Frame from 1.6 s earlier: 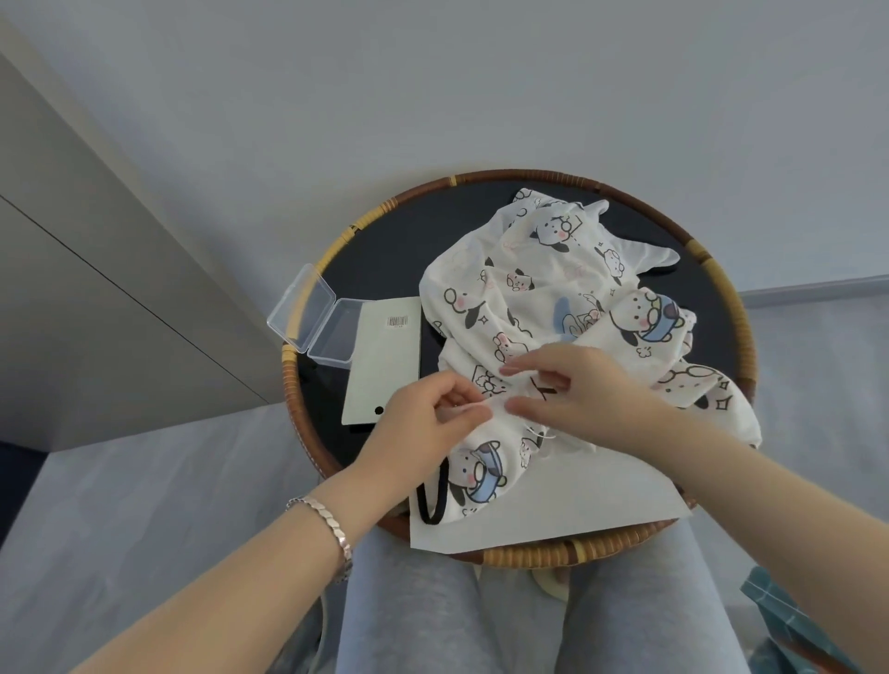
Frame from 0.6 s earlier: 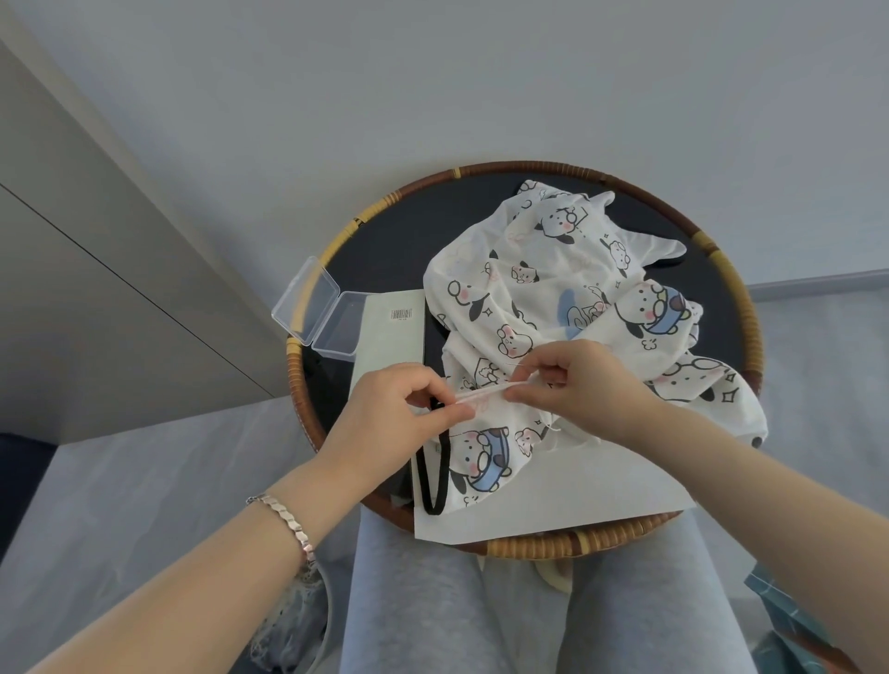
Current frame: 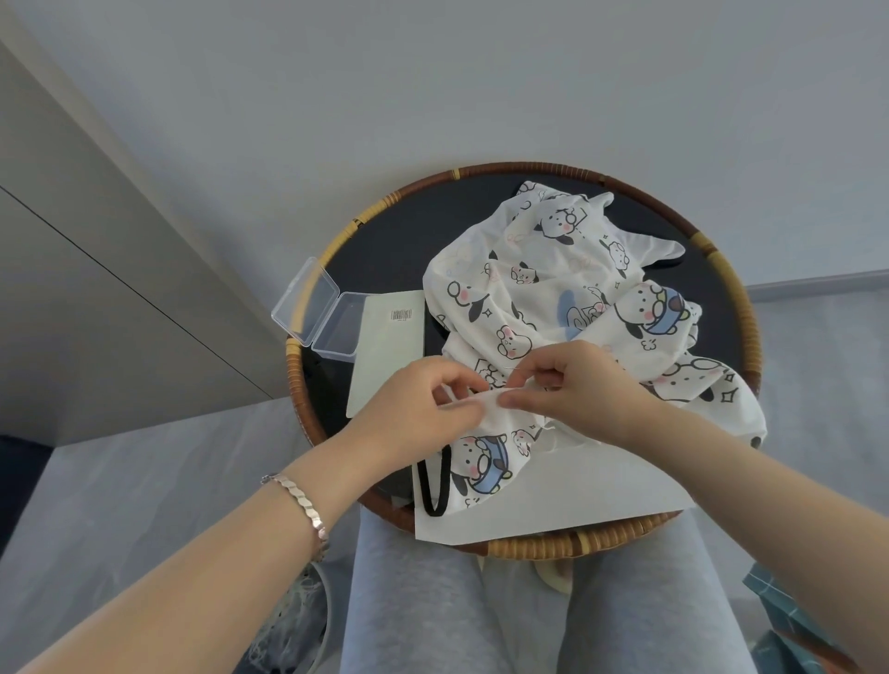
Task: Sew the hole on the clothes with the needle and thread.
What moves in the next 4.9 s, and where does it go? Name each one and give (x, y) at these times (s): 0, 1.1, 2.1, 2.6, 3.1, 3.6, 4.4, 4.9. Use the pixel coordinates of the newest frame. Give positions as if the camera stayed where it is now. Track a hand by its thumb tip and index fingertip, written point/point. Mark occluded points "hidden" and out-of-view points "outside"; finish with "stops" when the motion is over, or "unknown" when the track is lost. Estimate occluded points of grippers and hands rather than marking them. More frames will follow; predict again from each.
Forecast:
sewing needle with white thread: hidden (496, 400) (500, 395) (507, 395) (541, 283) (570, 280) hidden hidden
left hand: (491, 401)/(499, 387) (488, 374)/(492, 374) (501, 390)/(506, 393) (509, 395)/(513, 394) (500, 392)/(505, 395) (494, 396)/(501, 404) stops
right hand: (494, 395)/(511, 396) (504, 403)/(493, 414) (496, 399)/(498, 413) (510, 392)/(503, 376) (529, 297)/(520, 304) (567, 288)/(563, 283) (498, 356)/(496, 365) (564, 313)/(581, 339)

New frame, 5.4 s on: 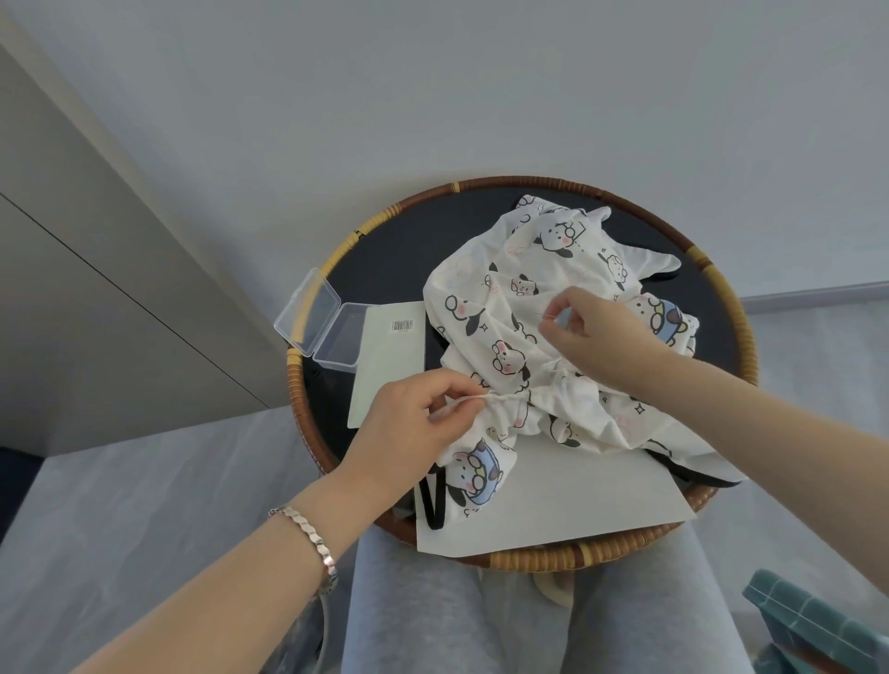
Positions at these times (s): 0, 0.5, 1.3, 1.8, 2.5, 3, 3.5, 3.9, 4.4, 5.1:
sewing needle with white thread: (542, 327) (495, 367) (488, 384) (480, 388) (494, 357) (553, 343) hidden hidden hidden hidden
left hand: (484, 399)/(496, 397) (477, 401)/(483, 398) (467, 399)/(483, 397) (478, 394)/(487, 388) (504, 358)/(499, 364) (463, 379)/(456, 381) (467, 372)/(462, 381) (455, 372)/(451, 387) (465, 373)/(460, 387) (468, 371)/(466, 382)
right hand: (540, 318)/(543, 323) (504, 361)/(494, 368) (497, 372)/(484, 381) (481, 387)/(473, 395) (499, 354)/(493, 349) (572, 340)/(553, 341) (475, 387)/(483, 390) (627, 350)/(621, 362) (480, 384)/(494, 398) (470, 383)/(475, 387)

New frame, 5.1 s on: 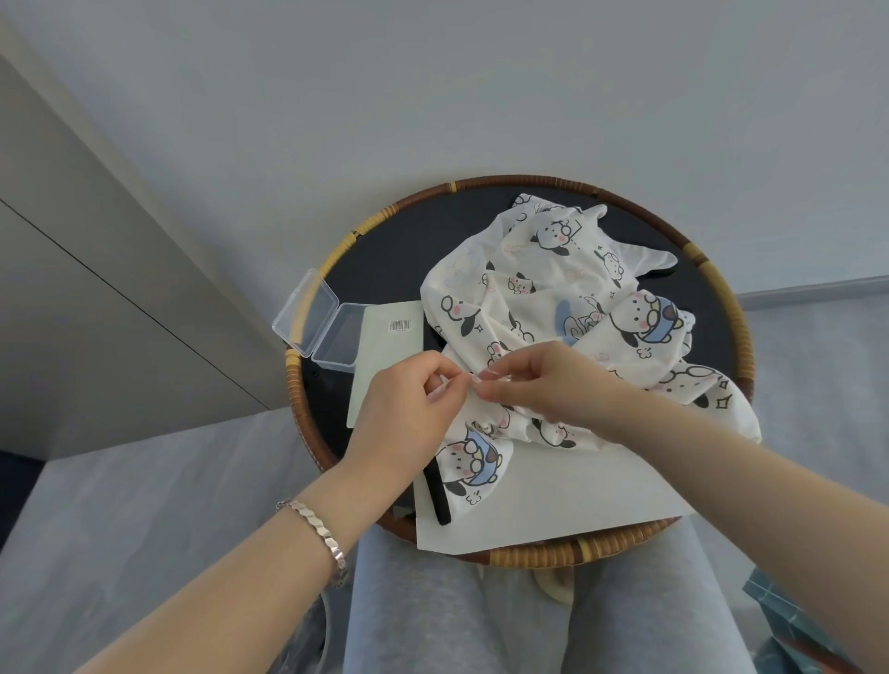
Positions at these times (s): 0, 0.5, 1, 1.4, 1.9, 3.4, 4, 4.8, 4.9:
sewing needle with white thread: hidden hidden hidden (483, 388) (470, 415) (485, 403) (535, 276) hidden hidden
left hand: (465, 369)/(464, 380) (466, 379)/(458, 387) (479, 393)/(482, 397) (465, 392)/(467, 394) (465, 390)/(466, 391) (498, 416)/(501, 416) (483, 386)/(479, 396) (484, 387)/(476, 401) (482, 388)/(474, 401)
right hand: (468, 381)/(473, 385) (493, 388)/(511, 400) (488, 403)/(498, 412) (505, 379)/(482, 392) (478, 419)/(466, 429) (479, 414)/(474, 410) (539, 283)/(529, 282) (511, 346)/(519, 361) (578, 309)/(580, 328)

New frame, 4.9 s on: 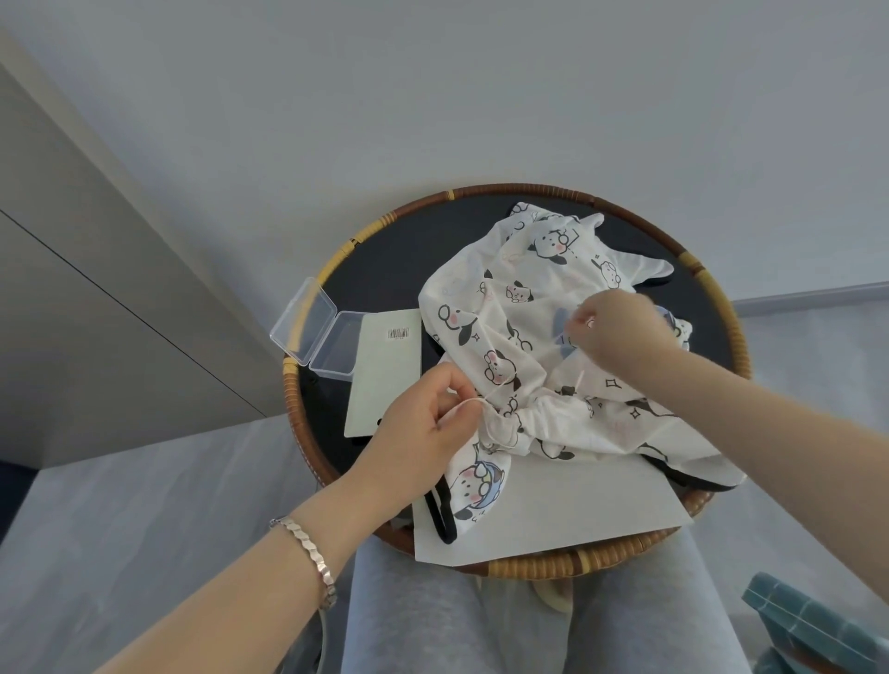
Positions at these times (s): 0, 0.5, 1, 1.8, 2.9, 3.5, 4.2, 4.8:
sewing needle with white thread: hidden hidden hidden (472, 396) (472, 397) (465, 407) (484, 366) (533, 344)
left hand: (480, 399)/(472, 412) (478, 396)/(473, 410) (476, 402)/(474, 414) (457, 411)/(461, 411) (454, 405)/(464, 401) (457, 405)/(468, 406) (487, 372)/(486, 376) (473, 382)/(464, 397)
right hand: (575, 319)/(578, 337) (480, 398)/(493, 413) (558, 348)/(567, 361) (482, 383)/(472, 389) (483, 385)/(475, 398) (471, 399)/(463, 409) (490, 375)/(478, 369) (551, 339)/(534, 343)

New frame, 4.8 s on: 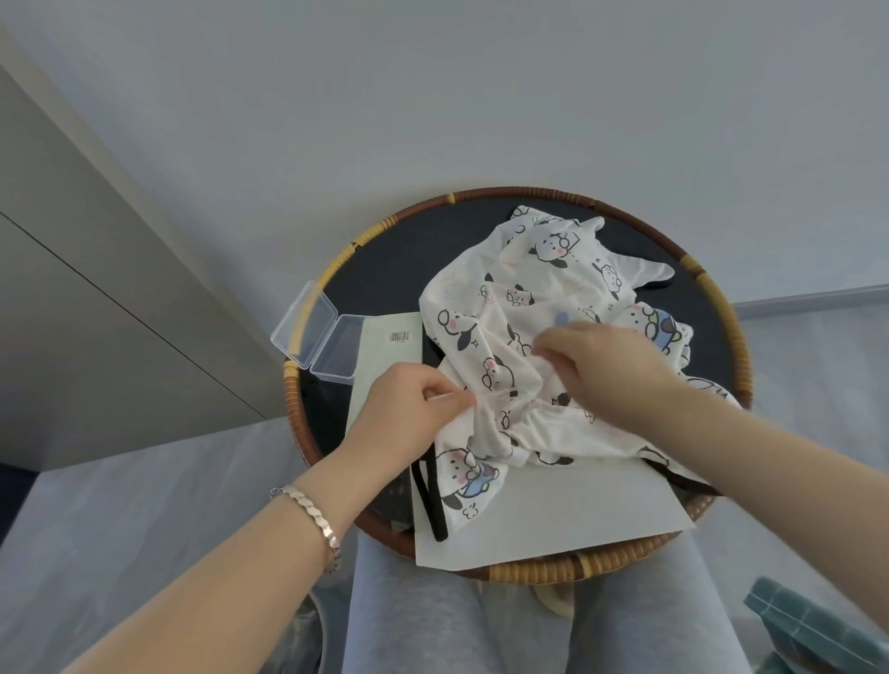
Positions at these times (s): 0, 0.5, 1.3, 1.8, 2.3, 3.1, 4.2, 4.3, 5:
sewing needle with white thread: (533, 347) hidden hidden hidden (504, 385) (455, 423) (461, 417) (460, 418) (471, 413)
left hand: (474, 385)/(465, 400) (460, 376)/(457, 381) (457, 376)/(455, 380) (426, 376)/(423, 387) (448, 383)/(449, 388) (441, 390)/(443, 392) (458, 400)/(465, 397) (456, 405)/(462, 404) (481, 435)/(483, 435)
right hand: (552, 342)/(534, 347) (468, 386)/(471, 385) (472, 393)/(472, 388) (508, 428)/(522, 432) (520, 376)/(500, 386) (461, 427)/(450, 437) (463, 425)/(456, 430) (468, 438)/(455, 432) (467, 420)/(463, 430)

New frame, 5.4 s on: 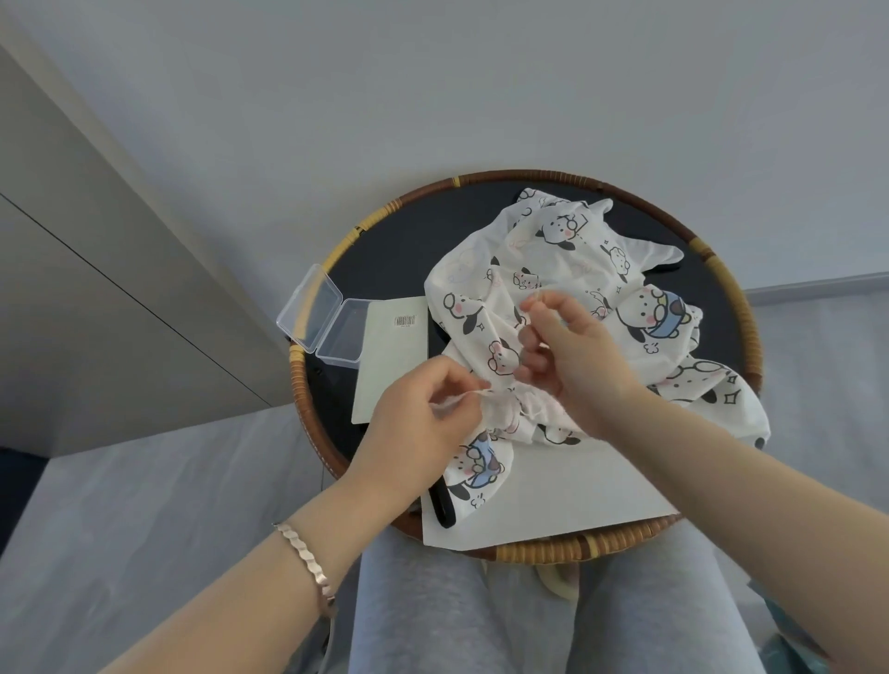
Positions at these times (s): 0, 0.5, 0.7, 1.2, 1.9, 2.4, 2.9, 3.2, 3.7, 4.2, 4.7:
sewing needle with white thread: (524, 302) hidden hidden hidden hidden hidden hidden hidden (517, 385) (505, 386) (504, 387)
left hand: (476, 396)/(482, 399) (474, 389)/(475, 396) (474, 391)/(478, 399) (483, 391)/(483, 399) (486, 400)/(488, 405) (474, 381)/(476, 387) (516, 409)/(507, 410) (505, 392)/(511, 384) (493, 388)/(503, 384) (483, 385)/(494, 386) (483, 385)/(495, 385)
right hand: (529, 306)/(519, 309) (497, 363)/(493, 367) (478, 386)/(481, 396) (505, 354)/(503, 358) (558, 332)/(562, 349) (514, 407)/(530, 398) (582, 394)/(607, 394) (553, 378)/(544, 363) (528, 378)/(514, 387) (519, 381)/(506, 386) (516, 383)/(503, 388)

